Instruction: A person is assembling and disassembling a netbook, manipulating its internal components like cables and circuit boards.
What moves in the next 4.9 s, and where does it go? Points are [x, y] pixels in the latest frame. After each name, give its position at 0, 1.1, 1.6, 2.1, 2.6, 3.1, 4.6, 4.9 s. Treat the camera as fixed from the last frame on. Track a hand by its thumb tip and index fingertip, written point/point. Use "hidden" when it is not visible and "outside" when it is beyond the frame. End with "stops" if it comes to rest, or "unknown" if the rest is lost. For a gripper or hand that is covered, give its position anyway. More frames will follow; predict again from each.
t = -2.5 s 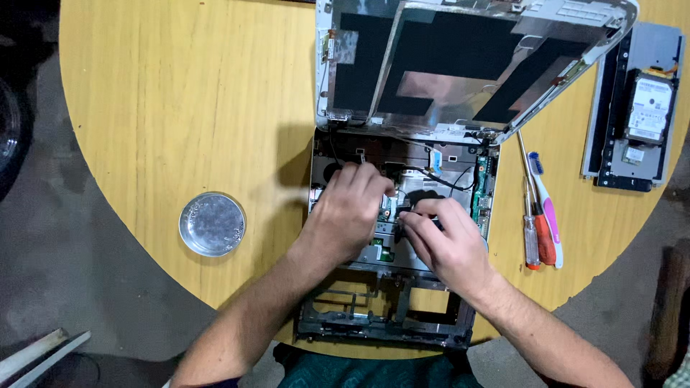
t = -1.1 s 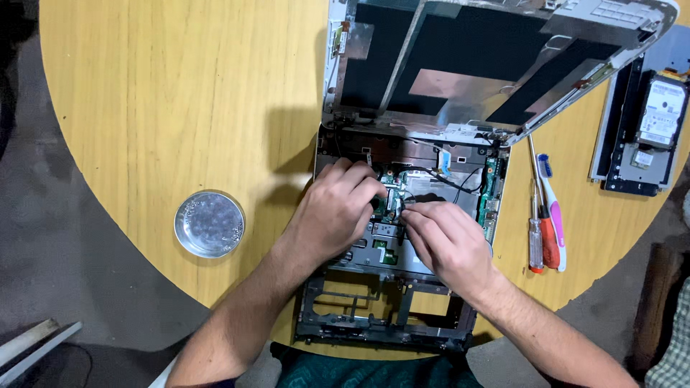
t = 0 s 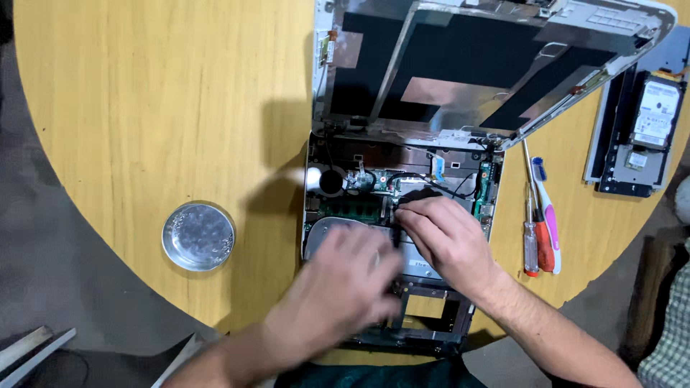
left hand: [397, 307]/[394, 261] [411, 352]/[425, 338] [411, 356]/[424, 342] [414, 356]/[424, 339] [417, 353]/[422, 338] [413, 346]/[418, 334] [399, 232]/[389, 231] [396, 229]/[389, 225]

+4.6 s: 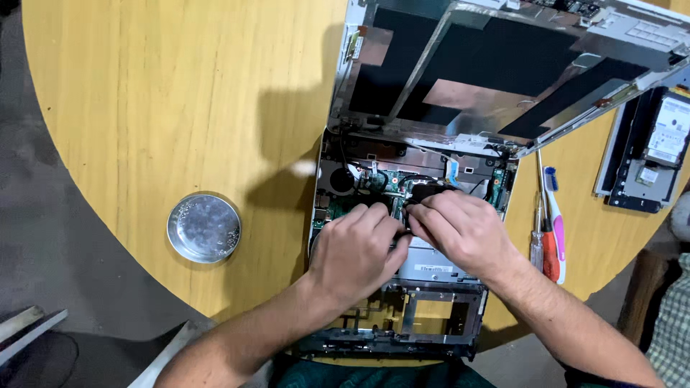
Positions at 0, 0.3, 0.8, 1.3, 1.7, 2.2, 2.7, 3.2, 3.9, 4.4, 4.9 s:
left hand: [408, 232]/[398, 231] [406, 230]/[399, 225] [403, 225]/[398, 226] [403, 226]/[398, 226] [396, 211]/[394, 211] [400, 214]/[396, 217] [396, 215]/[397, 224] [396, 216]/[395, 220] [396, 217]/[398, 220] [397, 217]/[399, 218] [402, 216]/[394, 217]
right hand: [408, 217]/[413, 212] [411, 216]/[413, 210] [414, 209]/[414, 209] [413, 214]/[409, 214] [411, 209]/[412, 207] [410, 212]/[415, 209] [427, 214]/[427, 207] [417, 208]/[416, 205] [410, 202]/[415, 204] [424, 202]/[421, 203] [421, 209]/[417, 208]

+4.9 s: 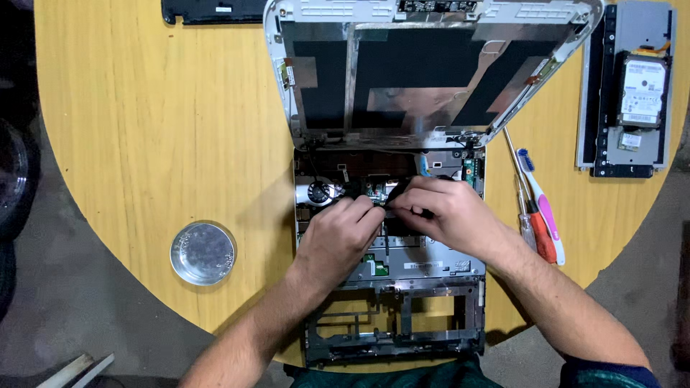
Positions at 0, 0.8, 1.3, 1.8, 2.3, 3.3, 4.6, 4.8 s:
left hand: [381, 217]/[375, 220] [383, 214]/[377, 215] [372, 205]/[371, 205] [368, 184]/[370, 205] [402, 211]/[385, 208] [366, 200]/[372, 192] [378, 181]/[387, 181] [381, 183]/[384, 190]
right hand: [395, 208]/[391, 207] [389, 230]/[389, 223] [392, 222]/[382, 218] [393, 222]/[383, 219] [392, 220]/[384, 219] [392, 233]/[384, 229] [394, 233]/[390, 229] [397, 232]/[395, 224]

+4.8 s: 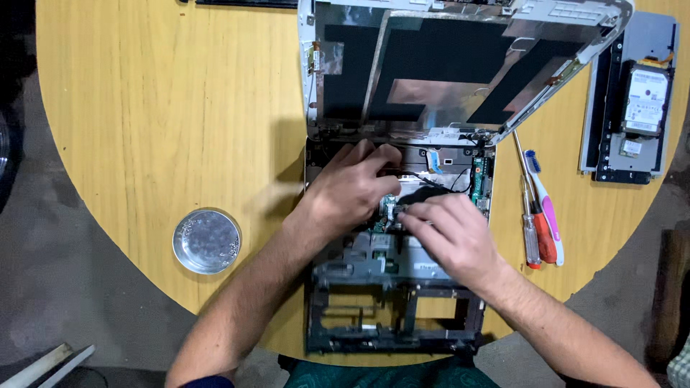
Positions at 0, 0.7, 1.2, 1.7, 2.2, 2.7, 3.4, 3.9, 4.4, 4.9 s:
left hand: [391, 177]/[393, 185] [373, 206]/[374, 201] [369, 203]/[374, 202] [370, 203]/[374, 200] [375, 202]/[379, 197] [374, 203]/[379, 194] [373, 198]/[379, 192] stops
right hand: [406, 227]/[403, 219] [405, 212]/[399, 211] [400, 212]/[395, 213] stops

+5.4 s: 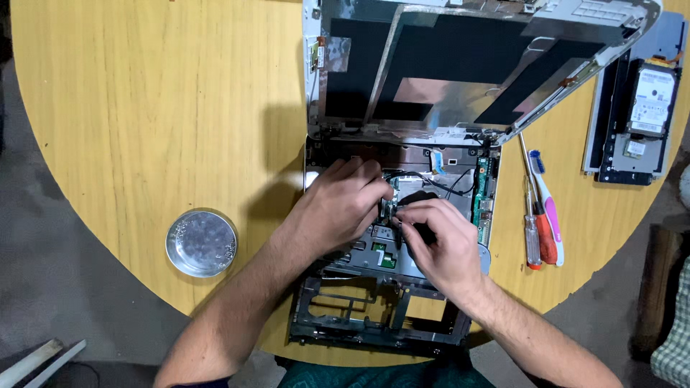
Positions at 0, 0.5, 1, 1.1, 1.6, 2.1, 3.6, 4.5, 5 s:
left hand: [376, 199]/[384, 193] [377, 198]/[384, 194] [376, 204]/[384, 194] [381, 206]/[385, 201] [396, 207]/[385, 206] [394, 209]/[388, 202] [379, 199]/[384, 202] [358, 184]/[365, 178] [371, 199]/[372, 198]
right hand: [403, 220]/[401, 218] [403, 217]/[400, 216] [403, 215]/[402, 214] [404, 216]/[402, 214] [404, 214]/[403, 214] [404, 218]/[404, 210] [406, 221]/[401, 218] [400, 214]/[400, 205] [400, 208]/[401, 202]

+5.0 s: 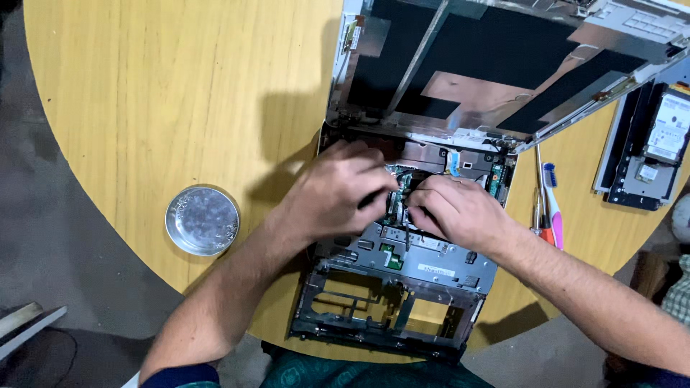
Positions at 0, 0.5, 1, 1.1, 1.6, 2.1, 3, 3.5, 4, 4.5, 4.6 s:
thin dark ribbon cable: [408, 226] [408, 225] [408, 225] [408, 224] [408, 219] [409, 215] [408, 214] [408, 216] [406, 230] [398, 237] [397, 240]
left hand: [386, 192]/[388, 192] [385, 219]/[390, 207] [384, 218]/[390, 206] [387, 221]/[392, 208] [389, 235]/[396, 214] [399, 225]/[398, 205] [388, 231]/[402, 203] [388, 236]/[402, 204] [383, 238]/[383, 244] [357, 246]/[384, 238] [373, 257]/[391, 240]
right hand: [411, 205]/[413, 199] [410, 205]/[413, 200] [411, 206]/[412, 202] [410, 205]/[413, 202] [416, 202]/[417, 203] [411, 210]/[413, 199] [409, 206]/[416, 198] [408, 205]/[415, 199] [414, 235]/[418, 226] [482, 277]/[484, 272] [506, 293]/[498, 288]

